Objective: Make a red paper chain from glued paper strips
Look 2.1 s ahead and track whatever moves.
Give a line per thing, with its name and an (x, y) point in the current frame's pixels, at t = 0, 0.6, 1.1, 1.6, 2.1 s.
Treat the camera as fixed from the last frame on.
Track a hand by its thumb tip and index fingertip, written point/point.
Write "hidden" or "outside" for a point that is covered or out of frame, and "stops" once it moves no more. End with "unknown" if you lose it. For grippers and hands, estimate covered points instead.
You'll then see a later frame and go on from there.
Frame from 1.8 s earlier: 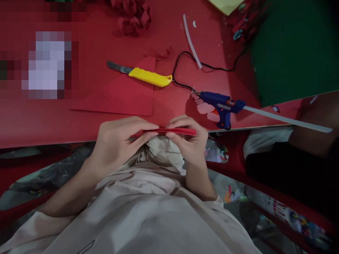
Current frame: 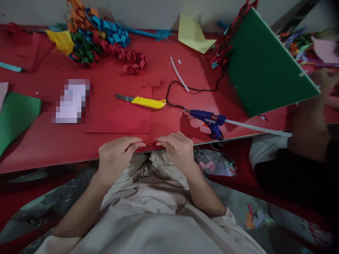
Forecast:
narrow red paper strip: (150, 144) (148, 145) (148, 148) (143, 152) (157, 77)
left hand: (139, 142)/(142, 143) (139, 151)/(145, 142) (131, 154)/(140, 146) (128, 155)/(131, 155) (148, 75)/(142, 76)
right hand: (162, 138)/(155, 141) (152, 151)/(146, 139) (164, 146)/(157, 138) (170, 144)/(164, 135) (171, 142)/(165, 133)

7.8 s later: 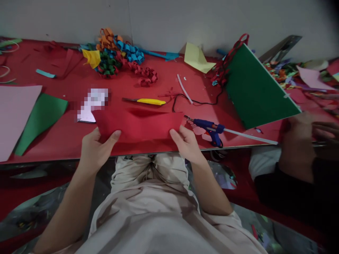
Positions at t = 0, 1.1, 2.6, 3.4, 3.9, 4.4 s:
red paper sheet: (139, 126) (144, 125) (147, 122) (151, 136) (148, 135) (148, 134)
left hand: (121, 131)/(117, 129) (120, 139)/(115, 138) (116, 120)/(118, 123) (147, 137)/(142, 138) (141, 132)/(147, 122) (139, 132)/(144, 120)
right hand: (169, 133)/(163, 127) (174, 132)/(167, 129) (180, 122)/(175, 122) (157, 138)/(160, 139) (154, 133)/(150, 121) (158, 132)/(153, 121)

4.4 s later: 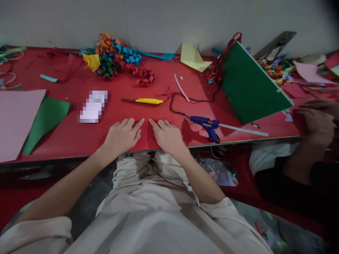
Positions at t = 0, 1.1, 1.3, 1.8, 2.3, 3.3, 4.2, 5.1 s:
red paper sheet: (147, 133) (141, 129) (146, 120) (146, 138) (150, 131) (149, 132) (144, 134) (143, 152)
left hand: (138, 130)/(143, 119) (133, 122)/(130, 122) (132, 124)/(130, 118) (136, 133)/(136, 124) unknown
right hand: (156, 130)/(151, 120) (184, 131)/(183, 121) (162, 125)/(162, 117) (158, 133)/(150, 124) (160, 123)/(159, 123) (155, 128)/(158, 134) (154, 130)/(156, 133) (155, 146)/(158, 148)

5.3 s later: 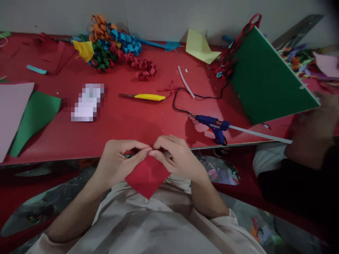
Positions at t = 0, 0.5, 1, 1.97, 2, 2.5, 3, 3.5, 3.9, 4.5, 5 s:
red paper sheet: (148, 174) (148, 171) (153, 146) (145, 125) (147, 126) (138, 136) (138, 143) (143, 141) stops
yellow utility knife: (144, 97) (144, 97) (144, 97) (144, 97) (144, 97) (141, 96) (173, 131) (163, 135) (164, 135) (161, 130) (162, 133)
left hand: (149, 148)/(150, 152) (148, 153)/(148, 159) (149, 158)/(144, 129) (130, 112)/(131, 100) (130, 111)/(131, 99) (117, 148)/(126, 138) (110, 140)/(118, 132) (136, 144)/(141, 129) (130, 146)/(141, 130) stops
right hand: (152, 153)/(157, 156) (152, 152)/(154, 156) (166, 122)/(168, 133) (170, 132)/(171, 126) (174, 133)/(175, 128) (150, 104)/(146, 98) (178, 133)/(170, 124) (166, 140)/(161, 132) (164, 139)/(162, 131) (161, 134)/(159, 126) (160, 136)/(158, 129)

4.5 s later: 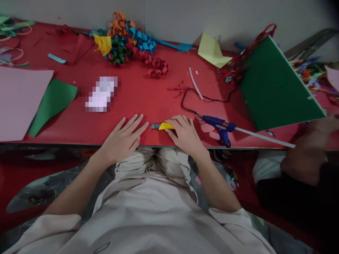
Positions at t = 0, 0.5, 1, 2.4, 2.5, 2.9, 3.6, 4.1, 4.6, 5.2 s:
red paper sheet: (150, 133) (149, 135) (148, 135) (143, 133) (142, 133) (142, 130) (136, 132) (132, 135) (130, 133) (126, 127)
yellow utility knife: (168, 126) (169, 129) (167, 128) (156, 125) (153, 123) (153, 119) (153, 105) (156, 108) stops
left hand: (137, 138)/(148, 125) (136, 138)/(147, 125) (134, 138)/(146, 126) (136, 133)/(136, 115) (136, 133)/(136, 115) (136, 133)/(136, 114) (128, 145)/(131, 133) (123, 137)/(127, 132) (124, 134)/(116, 117) (119, 120)/(105, 106)
right hand: (167, 130)/(166, 123) (167, 132)/(165, 125) (167, 131)/(164, 125) (155, 129)/(155, 122) (152, 127)/(152, 120) (151, 123)/(151, 115) (150, 116)/(147, 108) (143, 132)/(140, 127) (144, 126)/(143, 125) (165, 113)/(164, 105)

